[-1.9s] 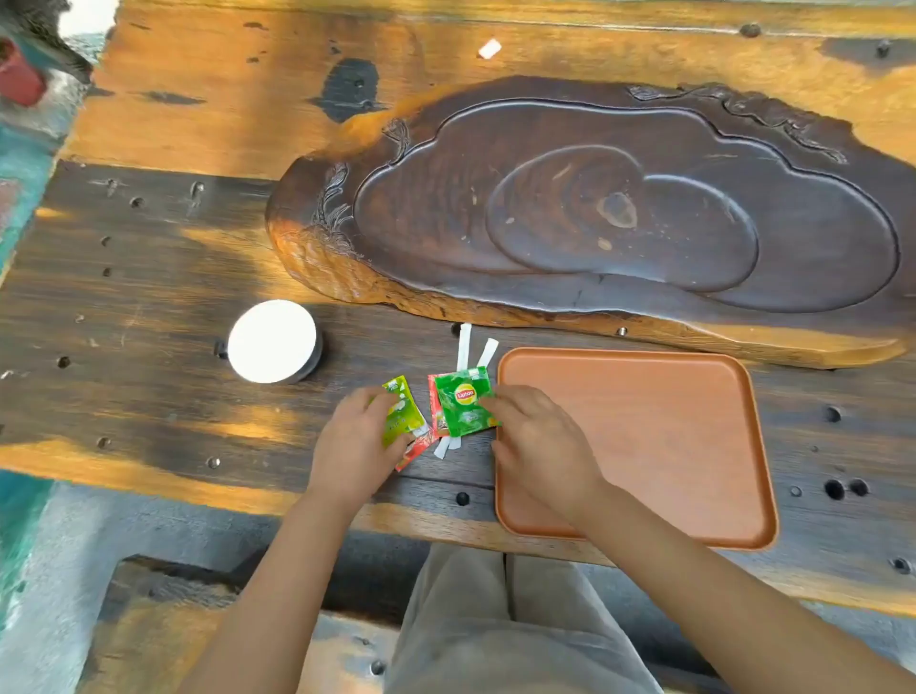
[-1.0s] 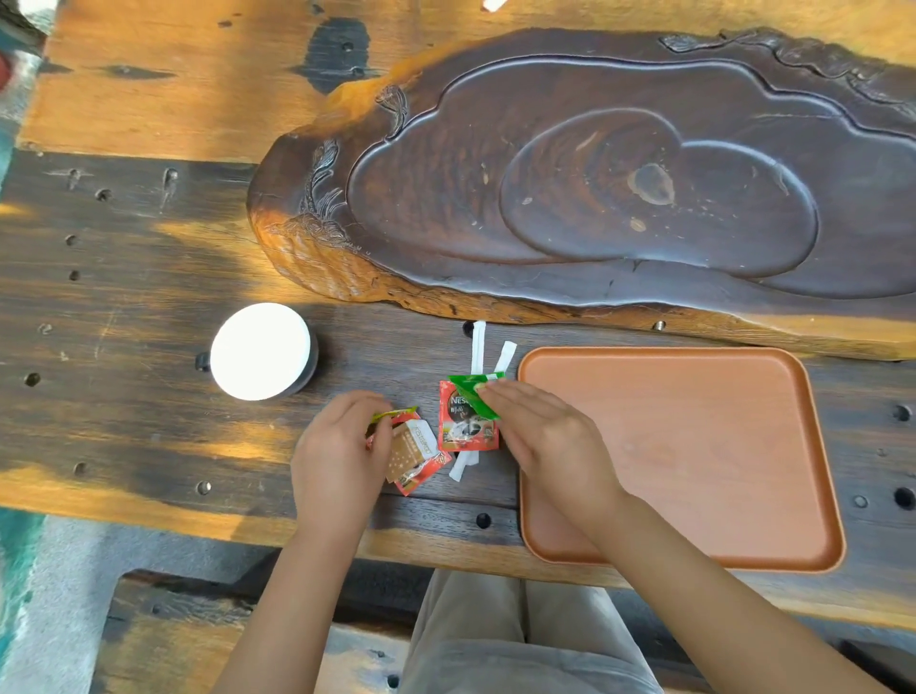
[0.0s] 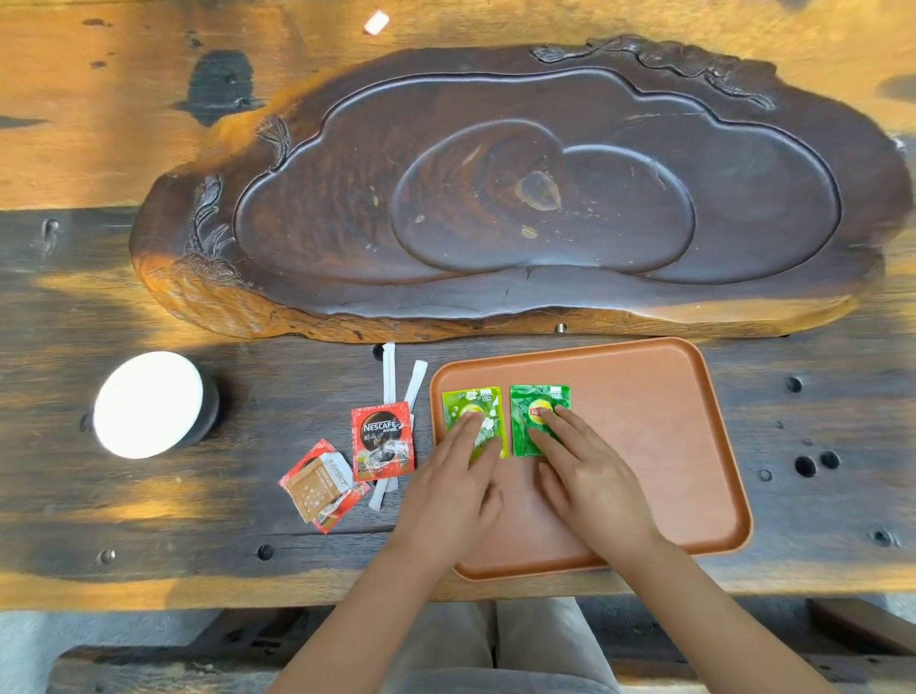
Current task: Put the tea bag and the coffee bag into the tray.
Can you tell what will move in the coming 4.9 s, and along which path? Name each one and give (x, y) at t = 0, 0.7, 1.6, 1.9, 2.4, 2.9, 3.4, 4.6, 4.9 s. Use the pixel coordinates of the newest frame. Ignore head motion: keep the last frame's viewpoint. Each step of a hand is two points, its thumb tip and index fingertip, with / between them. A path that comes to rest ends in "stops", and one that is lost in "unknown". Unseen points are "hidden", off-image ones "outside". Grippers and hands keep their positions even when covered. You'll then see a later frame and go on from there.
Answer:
light green Lipton tea bag: (474, 421) (473, 396) stops
dark green Lipton tea bag: (541, 419) (534, 391) stops
red Nescafe coffee bag: (325, 486) (325, 486) (325, 486) (311, 476) (274, 470) (448, 483) (501, 497) (487, 473) (483, 476)
red Nescafe coffee bag: (382, 441) (382, 441) (385, 439) (376, 441) (368, 438) (525, 471) (565, 483) (555, 462) (555, 463)
left hand: (492, 484)/(493, 446) (487, 466)/(493, 422) (332, 526)/(307, 465) (328, 508)/(306, 451) (276, 510)/(264, 463) (442, 527)/(444, 494) (512, 556)/(507, 496) (504, 537)/(504, 482) (498, 530)/(497, 474)
right hand: (547, 461)/(536, 434) (550, 429)/(533, 407) (412, 492)/(395, 439) (396, 478)/(385, 441) (392, 442)/(385, 444) (554, 483)/(544, 482) (574, 517)/(576, 485) (564, 496)/(555, 460) (559, 493)/(553, 463)

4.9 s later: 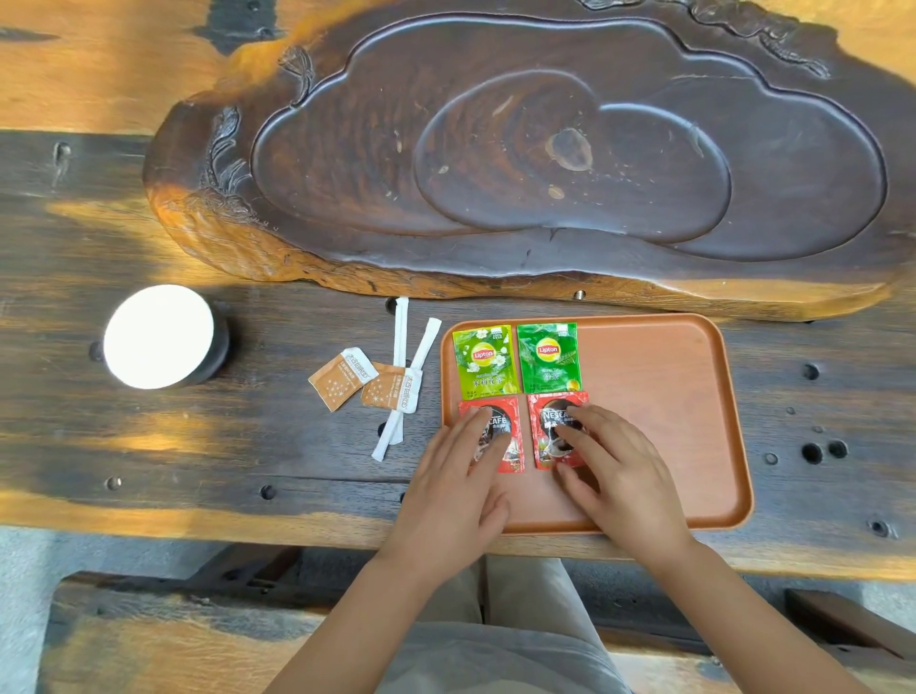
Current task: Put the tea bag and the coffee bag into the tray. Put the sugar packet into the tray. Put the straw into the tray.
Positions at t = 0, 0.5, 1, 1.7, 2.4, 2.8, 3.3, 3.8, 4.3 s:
brown sugar packet: (342, 378) (350, 376) (339, 374) (506, 503) (500, 500) stops
brown sugar packet: (391, 388) (388, 388) (385, 392) (568, 499) stops
white paper-wrapped straw: (399, 365) (399, 365) (399, 365) (399, 365) (399, 365) (399, 365) (392, 367) (371, 369) (433, 406)
white paper-wrapped straw: (406, 389) (406, 389) (406, 389) (406, 389) (406, 389) (406, 389) (399, 392) (387, 401) (551, 380)
left hand: (500, 489)/(503, 435) (344, 415)/(332, 384) (325, 396)/(328, 393) (491, 518)/(493, 514) (512, 568)/(521, 528) (380, 372)/(380, 362) (389, 350)/(381, 349) (368, 351)/(372, 359) (421, 392)/(426, 397)
right hand: (564, 458)/(560, 430) (410, 433)/(405, 387) (411, 402)/(403, 398) (581, 506)/(576, 504) (575, 548)/(562, 510) (470, 432)/(458, 416) (437, 391)/(423, 395) (416, 381)/(419, 402) (560, 405)/(552, 399)

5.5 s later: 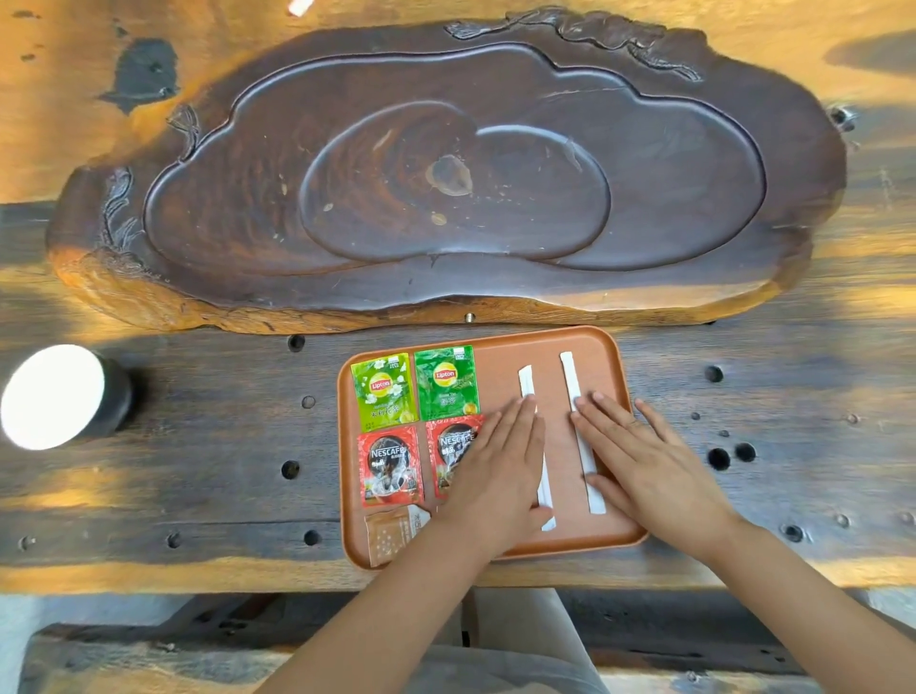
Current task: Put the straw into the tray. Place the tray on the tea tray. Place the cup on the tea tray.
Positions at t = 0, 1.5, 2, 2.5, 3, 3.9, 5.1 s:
white paper-wrapped straw: (538, 446) (476, 162) stops
white paper-wrapped straw: (582, 432) (525, 161) stops
orange-brown plastic tray: (490, 445) (491, 446) (467, 423) (438, 215) (438, 159) stops
cup with white interior: (59, 396) (59, 396) (59, 396) (59, 396) (59, 396) (59, 396) (80, 398)
left hand: (555, 489)/(544, 394) (330, 461)/(349, 445) (274, 435)/(301, 409) (258, 213)/(283, 194) (290, 174)/(309, 151) (289, 169)/(306, 152) outside/(12, 379)
right hand: (588, 470)/(581, 414) (645, 438)/(626, 398) (635, 409)/(624, 365) (605, 208)/(593, 184) (581, 148)/(568, 125) (582, 153)/(575, 127) (329, 402)/(334, 367)

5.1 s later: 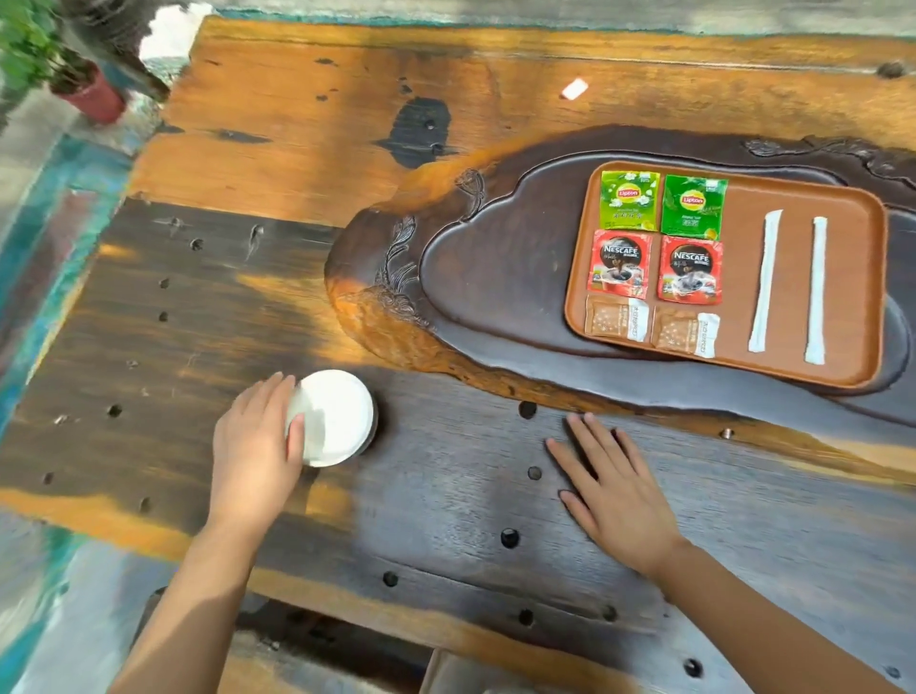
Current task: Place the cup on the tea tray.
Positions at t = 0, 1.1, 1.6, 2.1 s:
cup with white interior: (331, 418) (442, 369) (490, 271) (517, 237)
left hand: (295, 416)/(291, 391) (380, 366)/(392, 368) (436, 259)/(444, 262) (469, 224)/(473, 227)
right hand: (562, 481)/(557, 440) (575, 489)/(561, 436) (574, 496)/(559, 438) (574, 498)/(557, 439)

